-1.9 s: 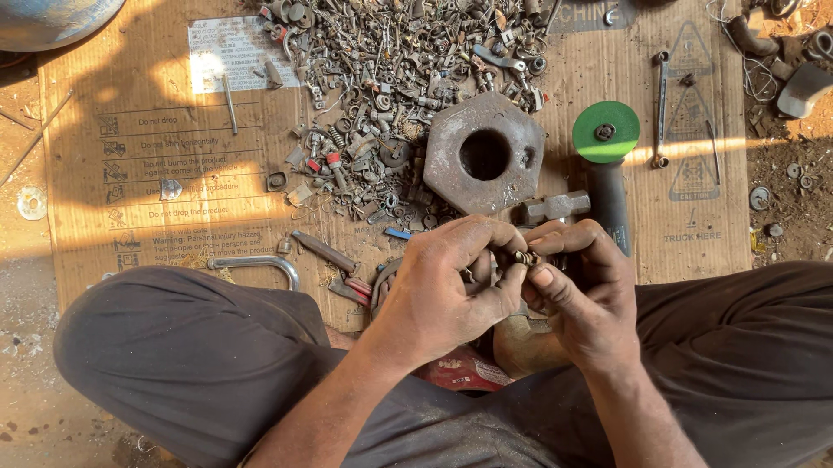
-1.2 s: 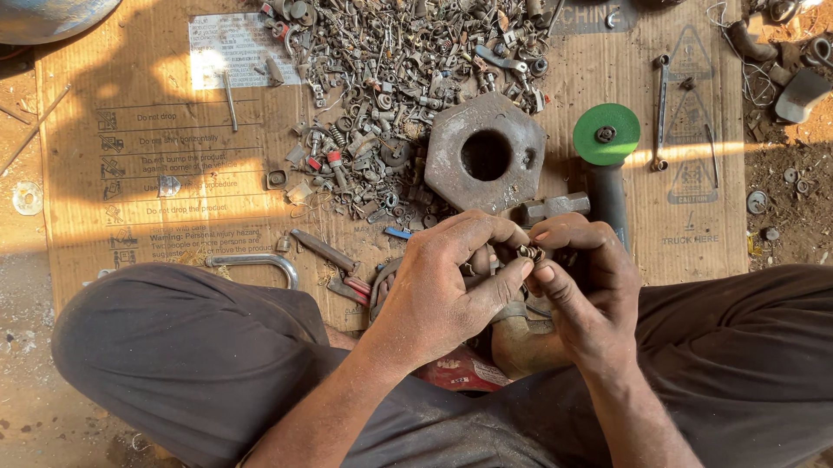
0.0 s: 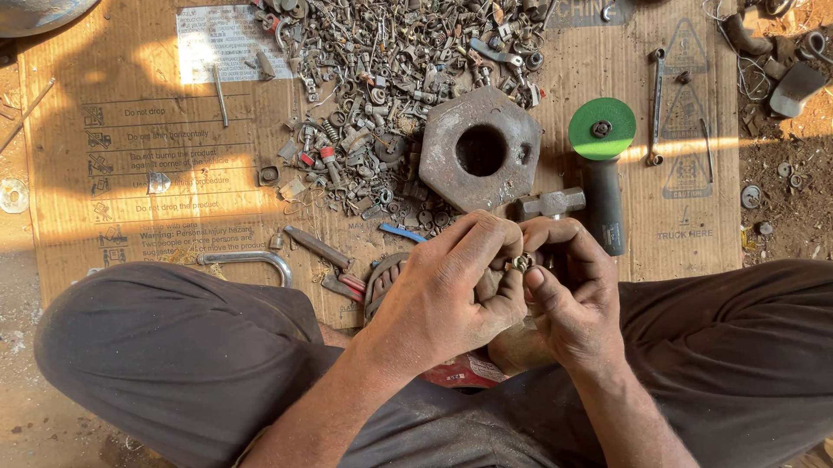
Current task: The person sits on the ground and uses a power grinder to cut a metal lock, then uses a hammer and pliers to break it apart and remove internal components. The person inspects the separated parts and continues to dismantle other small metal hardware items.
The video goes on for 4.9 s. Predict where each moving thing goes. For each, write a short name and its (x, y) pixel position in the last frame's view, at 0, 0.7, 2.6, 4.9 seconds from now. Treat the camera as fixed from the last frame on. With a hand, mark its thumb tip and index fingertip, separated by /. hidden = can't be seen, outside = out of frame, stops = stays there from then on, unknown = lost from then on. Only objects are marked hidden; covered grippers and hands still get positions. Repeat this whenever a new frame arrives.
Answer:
right hand: (531, 272)/(530, 244) (529, 281)/(542, 257) unknown

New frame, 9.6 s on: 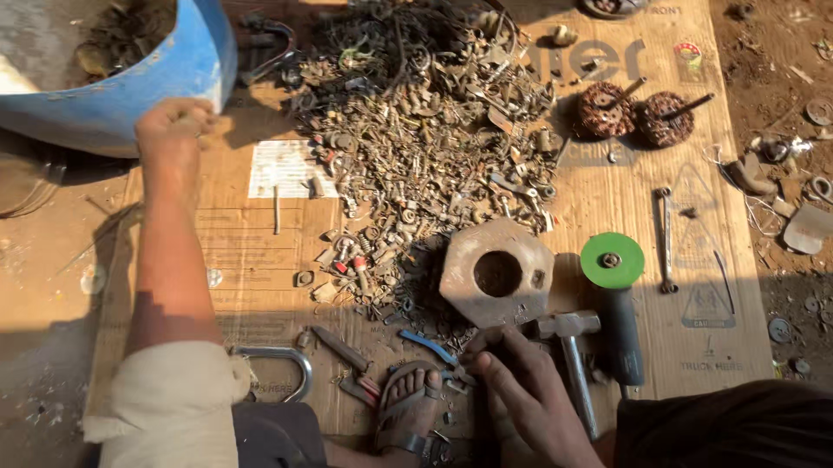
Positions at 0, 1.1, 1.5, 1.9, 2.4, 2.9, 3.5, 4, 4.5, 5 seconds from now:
threaded hex-head bolt: hidden hidden (416, 226) (448, 414) outside outside outside outside hidden hidden
left hand: (208, 118)/(212, 106) (411, 247)/(414, 238) (417, 230)/(419, 216) (437, 410)/(436, 383) outside outside outside outside (113, 403)/(114, 391) (267, 409)/(264, 407)
right hand: (488, 362)/(481, 356) (457, 404)/(456, 385) (457, 387)/(450, 360) (470, 451)/(462, 409) outside outside outside outside (438, 448)/(438, 432) (474, 395)/(473, 383)

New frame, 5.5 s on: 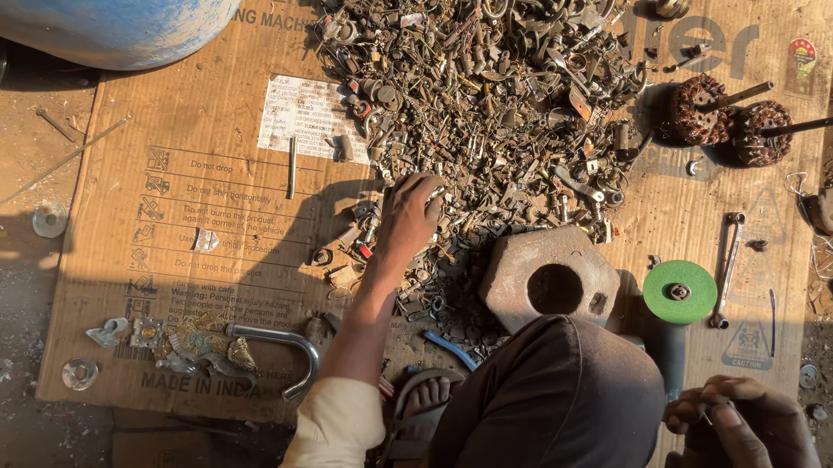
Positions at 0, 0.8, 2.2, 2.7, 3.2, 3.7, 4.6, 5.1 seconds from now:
left hand: (434, 203)/(434, 183) (390, 237)/(388, 212) outside outside outside outside outside outside
right hand: (730, 409)/(732, 392) (657, 406)/(654, 383) outside outside outside outside outside outside

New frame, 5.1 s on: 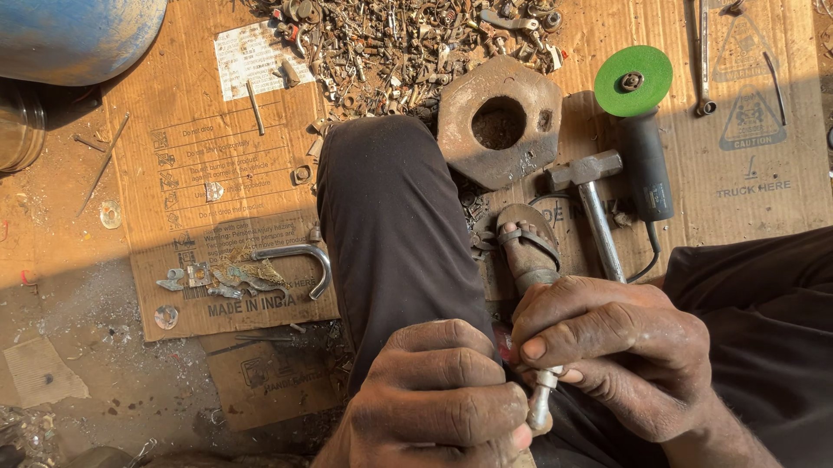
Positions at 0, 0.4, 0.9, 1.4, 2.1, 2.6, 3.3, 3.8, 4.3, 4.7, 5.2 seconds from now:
silver stepped metal fitting: (543, 393) (523, 384) (529, 368) hidden hidden hidden hidden hidden hidden hidden hidden
chrome J-shaped pipe: (306, 250) (306, 250) (306, 250) (306, 250) (276, 247) (224, 264) (228, 271) stops
threaded brass pipe connector: hidden hidden hidden (337, 224) (337, 224) (337, 224) (337, 224) (325, 228) (290, 238) (270, 250) (241, 243)
left hand: (545, 439)/(517, 448) (512, 413)/(487, 425) (529, 386)/(515, 379) (254, 273)/(244, 266) (359, 258)/(350, 221) (285, 276)/(269, 243) (309, 269)/(302, 254) (293, 258)/(270, 233) (306, 237)/(283, 228) (287, 251)/(258, 240) (214, 265)/(226, 228)
right hand: (562, 370)/(538, 354) (557, 393)/(523, 351) (558, 395)/(518, 354) (544, 234)/(529, 233) (565, 155)/(567, 153) unknown

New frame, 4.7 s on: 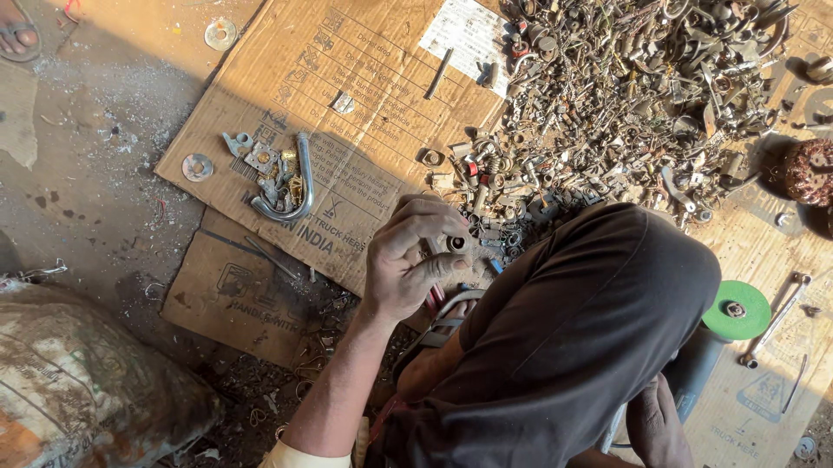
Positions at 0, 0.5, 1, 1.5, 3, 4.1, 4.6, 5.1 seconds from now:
threaded brass pipe connector: (454, 243) (512, 251) (613, 340) outside (645, 337) (654, 356) (594, 272) (541, 257)
blue-handled pliers: (496, 265) (496, 265) (496, 265) (496, 265) (496, 265) (496, 265) (507, 302) (508, 285)
left hand: (466, 255)/(455, 228) (485, 254)/(497, 222) (597, 353)/(604, 287) outside/(704, 424) (650, 353)/(629, 324) (667, 373)/(688, 345) (592, 288)/(594, 255) (543, 272)/(542, 242)
right hand: (656, 373)/(637, 366) (626, 356)/(596, 353) (581, 381)/(572, 363) (589, 418)/(587, 371) (642, 368)/(668, 352) (665, 365)/(650, 339) (522, 339)/(529, 322) (534, 322)/(532, 311)

